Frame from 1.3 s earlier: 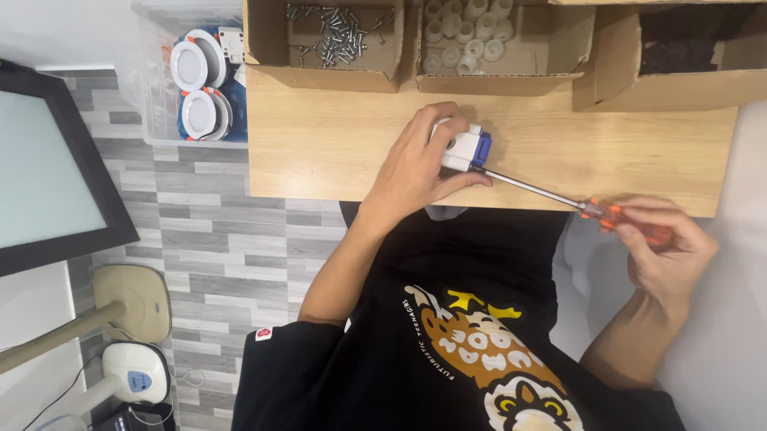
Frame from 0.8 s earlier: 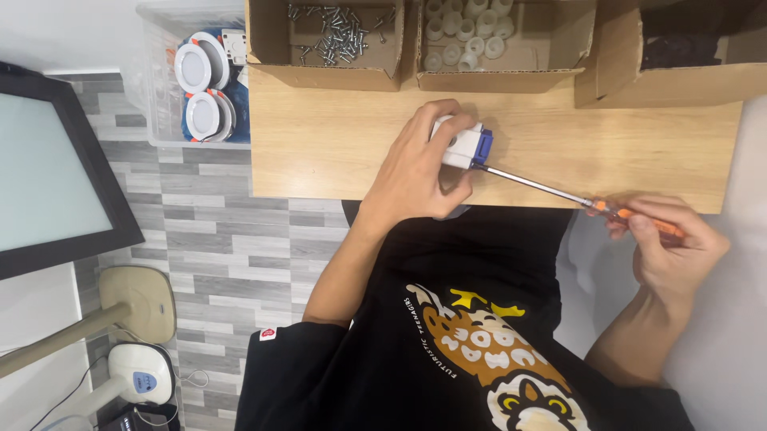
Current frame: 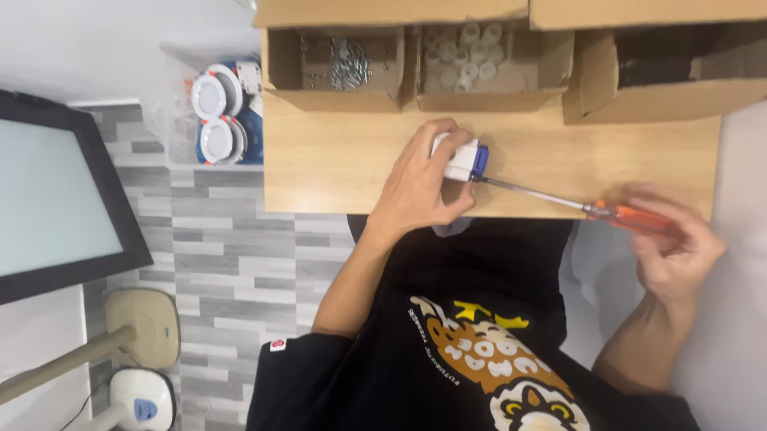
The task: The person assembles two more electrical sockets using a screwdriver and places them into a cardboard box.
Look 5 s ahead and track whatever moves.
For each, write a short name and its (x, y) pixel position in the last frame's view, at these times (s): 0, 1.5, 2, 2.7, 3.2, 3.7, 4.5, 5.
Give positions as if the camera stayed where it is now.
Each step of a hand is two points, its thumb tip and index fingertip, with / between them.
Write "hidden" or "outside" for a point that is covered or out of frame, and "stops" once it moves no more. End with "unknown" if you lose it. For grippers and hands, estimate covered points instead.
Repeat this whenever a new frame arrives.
white electrical socket with blue cap: (463, 159) (466, 160) (466, 158) (465, 156) (460, 167) (460, 167) (463, 175) (464, 175)
orange-handled screwdriver: (588, 210) (596, 202) (593, 208) (616, 206) (627, 211) (632, 207) (603, 218) (593, 213)
small metal screw: (472, 178) (479, 178) (478, 178) (485, 171) (384, 94) hidden hidden hidden
left hand: (468, 184)/(467, 136) (473, 181)/(469, 135) (474, 181)/(468, 132) (487, 178)/(477, 130) (378, 101)/(376, 96) (462, 172)/(446, 146) (484, 200)/(478, 172) (484, 197)/(481, 171)
right hand: (634, 236)/(634, 201) (632, 221)/(655, 210) (625, 229)/(648, 220) (667, 230)/(665, 212) (673, 235)/(684, 224) (679, 240)/(693, 229) (667, 238)/(674, 228) (659, 223)/(655, 218)

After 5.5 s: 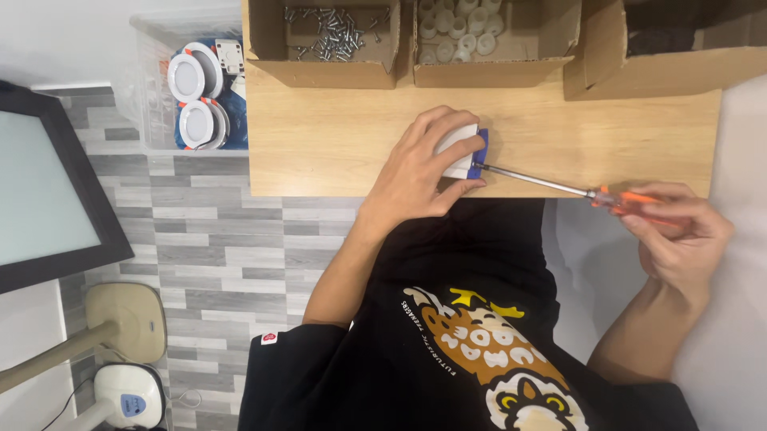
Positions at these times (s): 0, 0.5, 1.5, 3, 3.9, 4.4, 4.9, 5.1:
left hand: (485, 179)/(482, 145) (486, 179)/(482, 147) (485, 179)/(482, 146) (470, 176)/(479, 148) (467, 171)/(479, 144) (475, 163)/(481, 139) (483, 161)/(483, 140) (488, 161)/(484, 151)
right hand: (624, 218)/(646, 210) (633, 209)/(638, 200) (625, 214)/(657, 192) (654, 192)/(647, 189) (632, 202)/(660, 182) (641, 204)/(656, 193) (657, 195)/(649, 192) (660, 197)/(651, 196)

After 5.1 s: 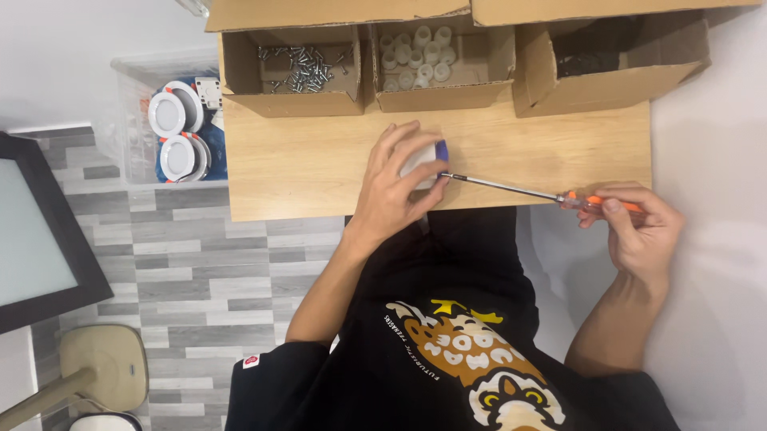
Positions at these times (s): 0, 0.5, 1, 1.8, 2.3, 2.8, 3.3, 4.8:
white electrical socket with blue cap: (424, 164) (427, 166) (429, 166) (434, 167) (438, 163) stops
orange-handled screwdriver: (552, 198) (565, 190) (574, 177) (563, 190) (553, 196) stops
small metal screw: (445, 174) (334, 80) hidden hidden hidden hidden hidden hidden
left hand: (448, 176)/(444, 167) (335, 85)/(329, 86) (442, 179)/(425, 139) (459, 188)/(449, 164) (449, 180)/(461, 165) stops
right hand: (606, 199)/(600, 199) (623, 200)/(611, 192) (624, 204)/(634, 187) (630, 195)/(634, 189) (632, 187)/(609, 194) (598, 230)/(601, 204) (586, 217)/(607, 199) (597, 199)/(601, 191)

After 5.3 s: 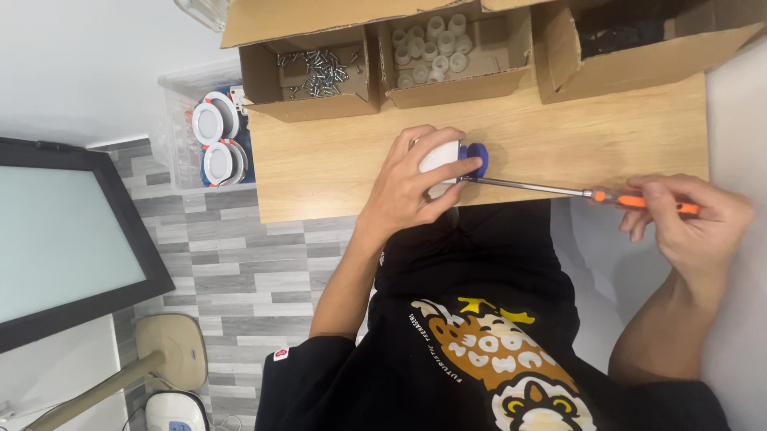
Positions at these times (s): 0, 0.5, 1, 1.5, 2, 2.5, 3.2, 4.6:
orange-handled screwdriver: (585, 193) (585, 193) (588, 186) (586, 191) (587, 189) (588, 187) (588, 188) (605, 184)
left hand: (462, 177)/(478, 163) (459, 177)/(478, 161) (455, 175)/(477, 159) (457, 173)/(476, 161) (459, 174)/(476, 161) (460, 172)/(478, 159) (463, 172)/(476, 159) (354, 103)/(343, 102)
right hand: (649, 176)/(635, 186) (649, 187)/(639, 177) (622, 200)/(649, 181) (632, 203)/(649, 193) (632, 197)/(651, 186) (621, 212)/(662, 163) (625, 205)/(643, 196) (656, 208)/(671, 194)

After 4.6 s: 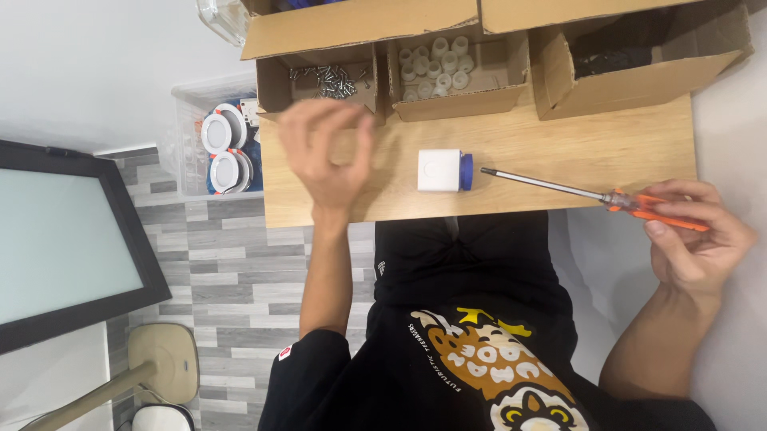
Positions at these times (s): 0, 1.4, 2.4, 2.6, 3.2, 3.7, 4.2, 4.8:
orange-handled screwdriver: (600, 198) (591, 204) (582, 208) (581, 208) (579, 209) (579, 209) (580, 203) (581, 203)
left hand: (365, 114)/(355, 111) (476, 195)/(466, 178) (477, 194)/(472, 180) (477, 195)/(473, 180) stops
right hand: (650, 221)/(664, 208) (665, 206)/(668, 197) (643, 204)/(634, 195) (624, 221)/(640, 206) (629, 206)/(635, 195) (634, 197)/(620, 195) (625, 214)/(642, 189) (622, 219)/(644, 199)

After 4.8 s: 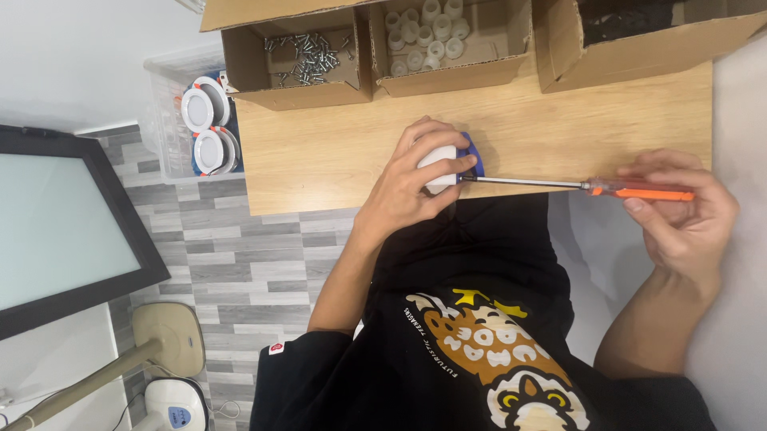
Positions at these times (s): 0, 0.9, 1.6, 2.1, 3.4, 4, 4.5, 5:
white electrical socket with blue cap: (448, 164) (448, 165) (446, 166) (446, 165) (444, 164) (438, 172) (450, 168) (464, 167)
orange-handled screwdriver: (582, 186) (582, 193) (583, 193) (585, 192) (606, 195) (610, 145) (556, 139) (565, 160)
small metal screw: hidden (462, 178) (460, 180) (460, 180) (464, 176) (328, 58) hidden hidden
left hand: (469, 177)/(472, 164) (468, 178)/(471, 165) (457, 179)/(468, 168) (455, 181)/(467, 169) (468, 179)/(463, 170) (333, 72)/(322, 74) (473, 209)/(473, 142) (491, 198)/(487, 134)
right hand: (626, 202)/(651, 181) (648, 177)/(634, 182) (635, 184)/(637, 178) (641, 178)/(639, 174) (660, 214)/(681, 208) (661, 158)/(671, 154) (592, 151)/(606, 142) (582, 160)/(592, 154)

